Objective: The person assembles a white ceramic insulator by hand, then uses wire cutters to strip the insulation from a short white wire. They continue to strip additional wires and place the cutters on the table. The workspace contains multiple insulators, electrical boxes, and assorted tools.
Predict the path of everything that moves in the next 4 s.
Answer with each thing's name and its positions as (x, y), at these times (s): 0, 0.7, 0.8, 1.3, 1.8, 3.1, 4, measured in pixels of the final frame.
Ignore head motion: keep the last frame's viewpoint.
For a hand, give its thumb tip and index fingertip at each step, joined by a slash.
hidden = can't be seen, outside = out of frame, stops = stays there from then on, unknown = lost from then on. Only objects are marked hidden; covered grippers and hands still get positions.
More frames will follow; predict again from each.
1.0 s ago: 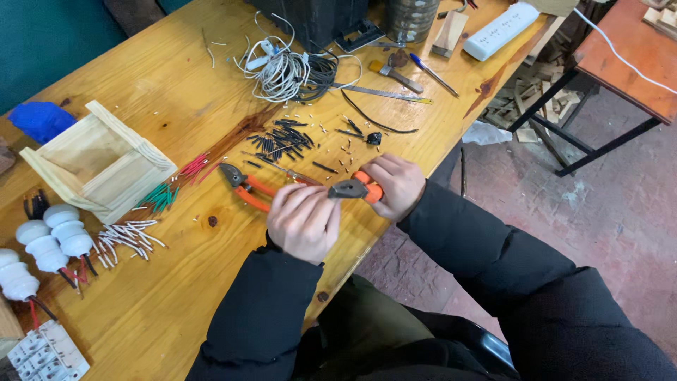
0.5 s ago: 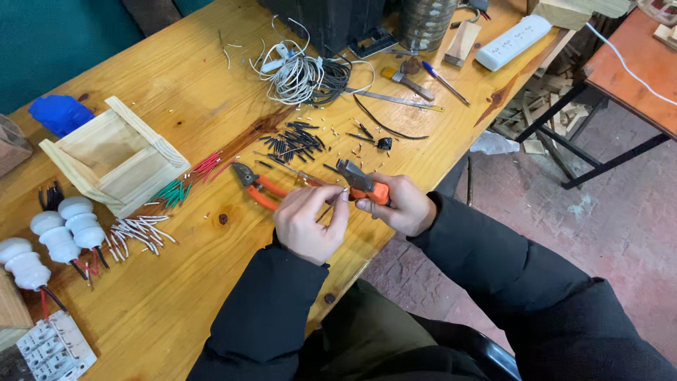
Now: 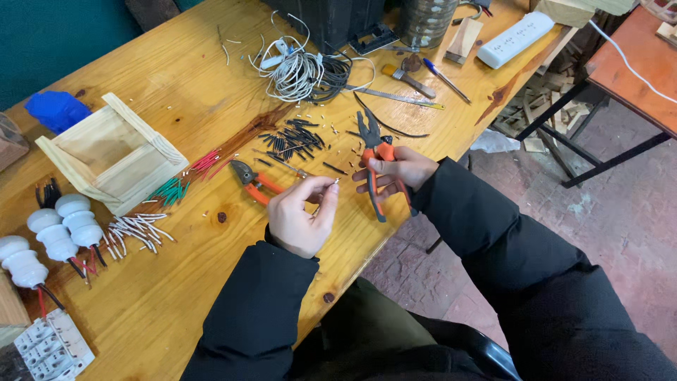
orange and grey combination pliers: (378, 155) (359, 165) (360, 162) (366, 161) stops
orange-handled cutting shears: (255, 183) (255, 183) (255, 183) (248, 191) (203, 182) (195, 229) (254, 165)
short white wire: (334, 183) (278, 186) (272, 201) (252, 215) (178, 232) (181, 231) (247, 236)
left hand: (333, 185)/(333, 186) (278, 190)/(280, 185) (272, 204)/(273, 200) (255, 218)/(253, 214) (178, 236)/(184, 229) (175, 235)/(180, 230) (240, 235)/(248, 238)
right hand: (364, 162)/(362, 167) (359, 180)/(361, 154) (359, 177)/(361, 149) (275, 217)/(272, 183) (235, 203)/(233, 165) (246, 227)/(218, 216) (274, 169)/(263, 156)

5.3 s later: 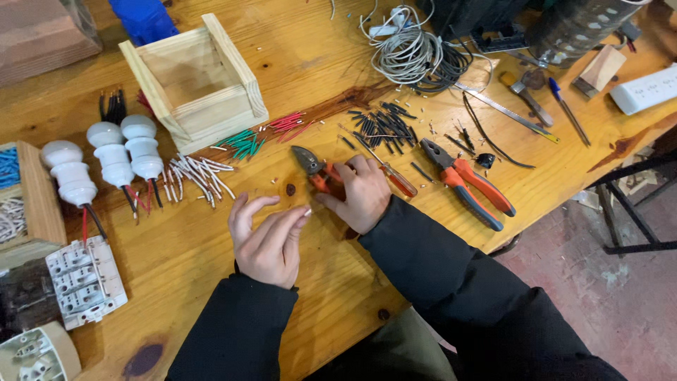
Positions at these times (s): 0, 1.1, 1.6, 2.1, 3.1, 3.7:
orange-handled cutting shears: (325, 177) (339, 208) (326, 211) (322, 215) (327, 220) (329, 222)
short white wire: (307, 213) (276, 209) (280, 207) (280, 207) (290, 218) (292, 226)
left hand: (305, 216)/(308, 209) (273, 211)/(275, 202) (279, 210)/(278, 201) (283, 209)/(280, 203) (287, 215)/(289, 216) (293, 223)/(298, 229)
right hand: (318, 198)/(335, 167) (325, 207)/(311, 187) (318, 215)/(307, 190) (314, 216)/(299, 196) (313, 217)/(307, 202) (314, 219)/(305, 205)

